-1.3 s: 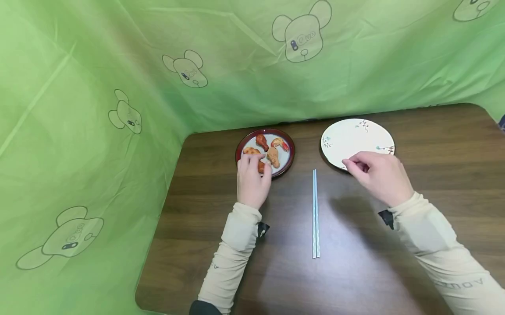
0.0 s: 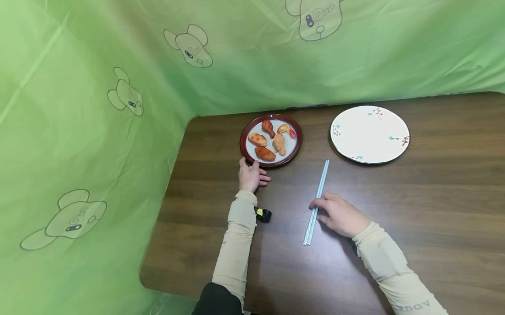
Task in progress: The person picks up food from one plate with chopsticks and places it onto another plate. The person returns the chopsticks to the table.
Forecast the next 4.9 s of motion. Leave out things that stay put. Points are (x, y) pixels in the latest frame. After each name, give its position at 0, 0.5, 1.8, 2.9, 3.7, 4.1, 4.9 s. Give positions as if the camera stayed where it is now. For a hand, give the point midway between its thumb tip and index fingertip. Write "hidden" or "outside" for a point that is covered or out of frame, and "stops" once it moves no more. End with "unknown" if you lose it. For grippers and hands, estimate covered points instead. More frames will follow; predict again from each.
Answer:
pair of light blue chopsticks: (317, 202) (332, 212) (302, 186) (316, 183) (320, 182) (319, 181) (327, 162)
right hand: (321, 214) (321, 215) (312, 195) (322, 183) (324, 182) (319, 180) (318, 161)

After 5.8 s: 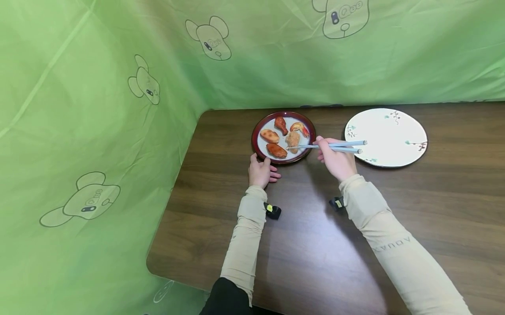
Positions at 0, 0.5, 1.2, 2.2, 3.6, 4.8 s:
pair of light blue chopsticks: (326, 146) (326, 147) (331, 148) (334, 149) (341, 149) (321, 142)
right hand: (322, 139) (322, 140) (324, 142) (329, 143) (339, 141) (321, 141)

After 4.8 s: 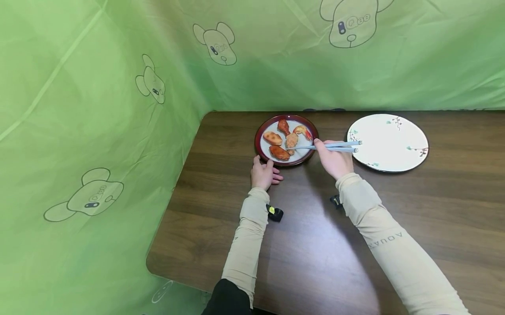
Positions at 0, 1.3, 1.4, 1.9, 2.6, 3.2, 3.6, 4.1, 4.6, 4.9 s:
pair of light blue chopsticks: (324, 146) (334, 152) (334, 153) (343, 152) (435, 162) (450, 163) (450, 155) (449, 145) stops
pale breaded chicken drumstick: (291, 142) (293, 142) (294, 142) (302, 138) (383, 134) (402, 136) (403, 132) stops
right hand: (323, 144) (328, 151) (330, 151) (341, 147) (431, 151) (446, 152) (445, 145) (444, 142) stops

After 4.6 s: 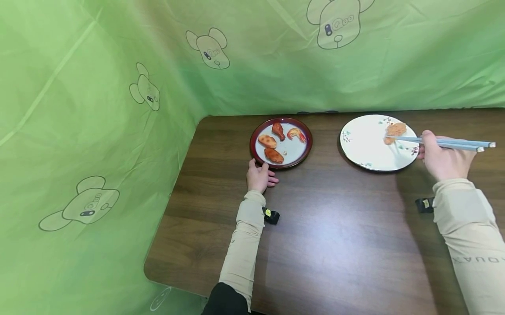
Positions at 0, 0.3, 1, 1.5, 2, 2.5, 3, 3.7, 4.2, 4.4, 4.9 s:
pair of light blue chopsticks: (438, 142) (439, 143) (448, 155) (444, 155) (424, 156) (373, 165) (309, 179) (292, 181) (290, 174) (291, 172) (305, 153)
right hand: (434, 139) (435, 140) (449, 148) (439, 150) (414, 153) (366, 162) (307, 173) (288, 177) (288, 169) (288, 168) (301, 149)

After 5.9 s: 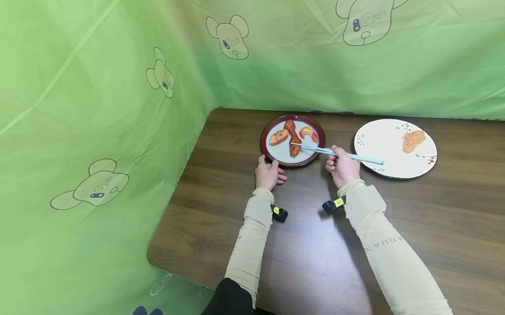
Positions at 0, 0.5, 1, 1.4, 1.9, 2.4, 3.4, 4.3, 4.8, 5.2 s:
pair of light blue chopsticks: (335, 153) (336, 156) (338, 158) (341, 158) (363, 158) (397, 161) (461, 193) (470, 201) (460, 177) (452, 177)
reddish-brown chicken wing: (295, 146) (294, 146) (296, 147) (299, 145) (318, 140) (348, 137) (406, 154) (402, 158) stops
right hand: (335, 147) (337, 149) (340, 151) (345, 152) (367, 151) (406, 157) (469, 188) (477, 188) (455, 166) (447, 168)

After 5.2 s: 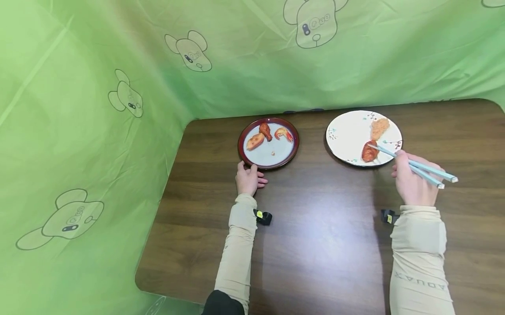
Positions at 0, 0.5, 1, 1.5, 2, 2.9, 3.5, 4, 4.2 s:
pair of light blue chopsticks: (410, 163) (412, 163) (416, 164) (382, 165) (334, 157) (276, 154) (267, 134) (279, 125) (279, 124)
right hand: (406, 155) (409, 154) (408, 152) (374, 155) (326, 152) (271, 153) (267, 133) (278, 120) (277, 120)

